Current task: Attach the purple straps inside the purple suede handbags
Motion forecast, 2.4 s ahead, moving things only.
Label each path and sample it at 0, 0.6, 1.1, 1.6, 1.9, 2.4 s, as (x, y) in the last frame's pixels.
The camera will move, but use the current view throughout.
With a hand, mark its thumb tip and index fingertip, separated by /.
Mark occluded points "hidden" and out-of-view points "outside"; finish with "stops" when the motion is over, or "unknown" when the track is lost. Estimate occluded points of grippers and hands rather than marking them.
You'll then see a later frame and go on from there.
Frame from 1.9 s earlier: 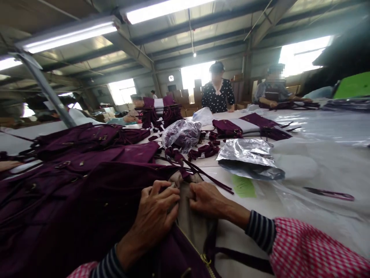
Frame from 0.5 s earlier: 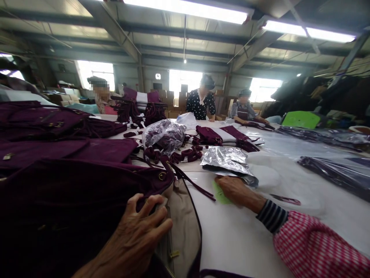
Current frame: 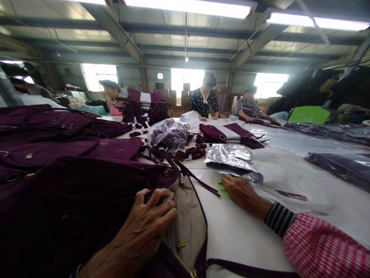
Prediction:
purple suede handbag with beige lining: (104, 212) (105, 224) (122, 221) (114, 222) (100, 226) (108, 247)
small green tag: (223, 191) (198, 210) (186, 220) hidden hidden hidden
left hand: (171, 218)/(179, 218) (166, 218)/(178, 225) (164, 229)/(177, 234) (166, 220)/(174, 229) (160, 217)/(168, 226) (159, 213)/(170, 210)
right hand: (229, 184)/(226, 188) (193, 198)/(195, 202) (185, 213)/(184, 210) (171, 215)/(172, 212) (163, 216)/(161, 207) (184, 248)/(183, 243)

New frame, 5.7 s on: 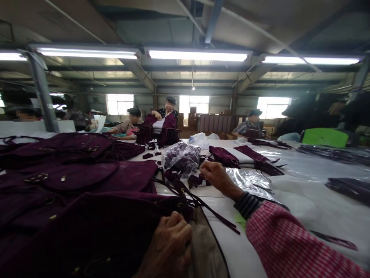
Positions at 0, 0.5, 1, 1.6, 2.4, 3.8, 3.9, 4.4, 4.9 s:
purple suede handbag with beige lining: (119, 238) (116, 241) (113, 240) (126, 251) (150, 246) (155, 254) (151, 254) (132, 270) (130, 271)
bundled purple strap with metal clasps: hidden (192, 181) (205, 202) (236, 250) (241, 254) stops
left hand: (183, 248)/(188, 246) (184, 248)/(188, 247) (186, 244)/(187, 245) (186, 242)/(188, 247) (187, 245)/(187, 242) (188, 243)/(188, 242) (189, 243)/(188, 244) (186, 244)/(187, 249) (185, 243)/(187, 248)
right hand: (201, 174)/(201, 177) (191, 174)/(191, 180) unknown

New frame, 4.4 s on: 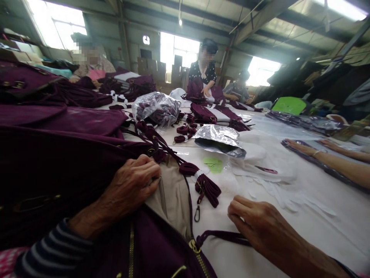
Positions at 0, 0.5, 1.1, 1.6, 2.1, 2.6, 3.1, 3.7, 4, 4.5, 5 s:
purple suede handbag with beige lining: (92, 201) (90, 202) (89, 197) (89, 197) (85, 199) (86, 201) (87, 201) (87, 205) stops
bundled purple strap with metal clasps: (202, 182) (202, 182) (202, 179) (201, 180) (212, 191) (202, 190) (200, 190) (190, 189) (191, 190) (190, 190) (182, 194)
left hand: (154, 179)/(156, 182) (154, 178)/(155, 182) (157, 175)/(156, 180) (156, 175)/(155, 179) (156, 174)/(156, 178) (155, 175)/(156, 179) (156, 175)/(156, 178) (154, 171)/(153, 177) (154, 171)/(154, 178) (157, 173)/(156, 179) (150, 180)/(162, 177)
right hand: (232, 213)/(238, 228) (230, 212)/(234, 226) (211, 208)/(203, 209) (211, 201)/(209, 203) (217, 192)/(212, 192) (199, 194)/(202, 193) (198, 198)/(196, 204) (183, 181)/(187, 180) (182, 181)/(185, 181) (183, 181)/(184, 180) (179, 183)/(179, 184)

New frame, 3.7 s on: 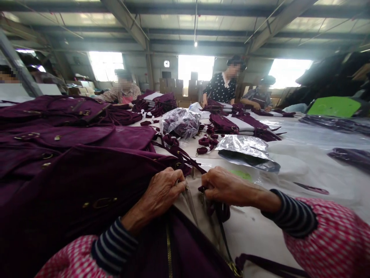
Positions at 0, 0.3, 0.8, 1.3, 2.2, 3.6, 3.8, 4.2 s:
purple suede handbag with beige lining: (133, 208) (131, 209) (132, 210) (132, 209) (130, 208) (126, 204) stops
bundled purple strap with metal clasps: (219, 204) (219, 205) (218, 204) (210, 208) (208, 205) (204, 201) (204, 201) (202, 205)
left hand: (184, 182)/(183, 188) (184, 182)/(183, 189) (186, 184)/(185, 190) (181, 190)/(190, 188) (184, 191)/(187, 193) (190, 189)/(189, 192) stops
right hand: (212, 194)/(216, 193) (211, 194)/(214, 194) (212, 194)/(213, 194) (207, 196)/(208, 197) (203, 194)/(199, 190) (195, 172)/(196, 171) (196, 172)/(196, 172) (189, 180)/(192, 188)

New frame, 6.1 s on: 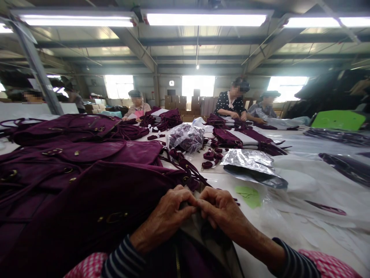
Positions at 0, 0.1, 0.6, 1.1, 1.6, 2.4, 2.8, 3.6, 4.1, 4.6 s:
purple suede handbag with beige lining: (138, 219) (138, 219) (138, 219) (136, 219) (139, 211) (128, 277) (148, 256) (147, 202) (147, 208) (145, 221)
bundled purple strap with metal clasps: (210, 224) (211, 224) (210, 222) (219, 211) (216, 221) (220, 207) hidden hidden hidden hidden
left hand: (198, 206)/(198, 210) (198, 206)/(197, 210) (195, 208)/(195, 213) (192, 214)/(194, 218) (191, 214)/(197, 194) (185, 220)/(188, 215) (202, 185)/(198, 187) (186, 154)/(181, 157) (186, 159)/(182, 161) (184, 161)/(179, 162)
right hand: (194, 200)/(201, 210) (195, 199)/(201, 210) (195, 204)/(204, 216) (197, 213)/(202, 222) (233, 220)/(218, 213) (233, 215)/(231, 215) (193, 229)/(186, 236) (200, 167)/(191, 163) (203, 171)/(203, 176) (253, 233)/(261, 249)

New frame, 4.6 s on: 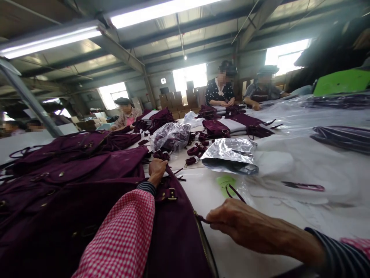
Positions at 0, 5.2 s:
purple suede handbag with beige lining: (119, 228) outside

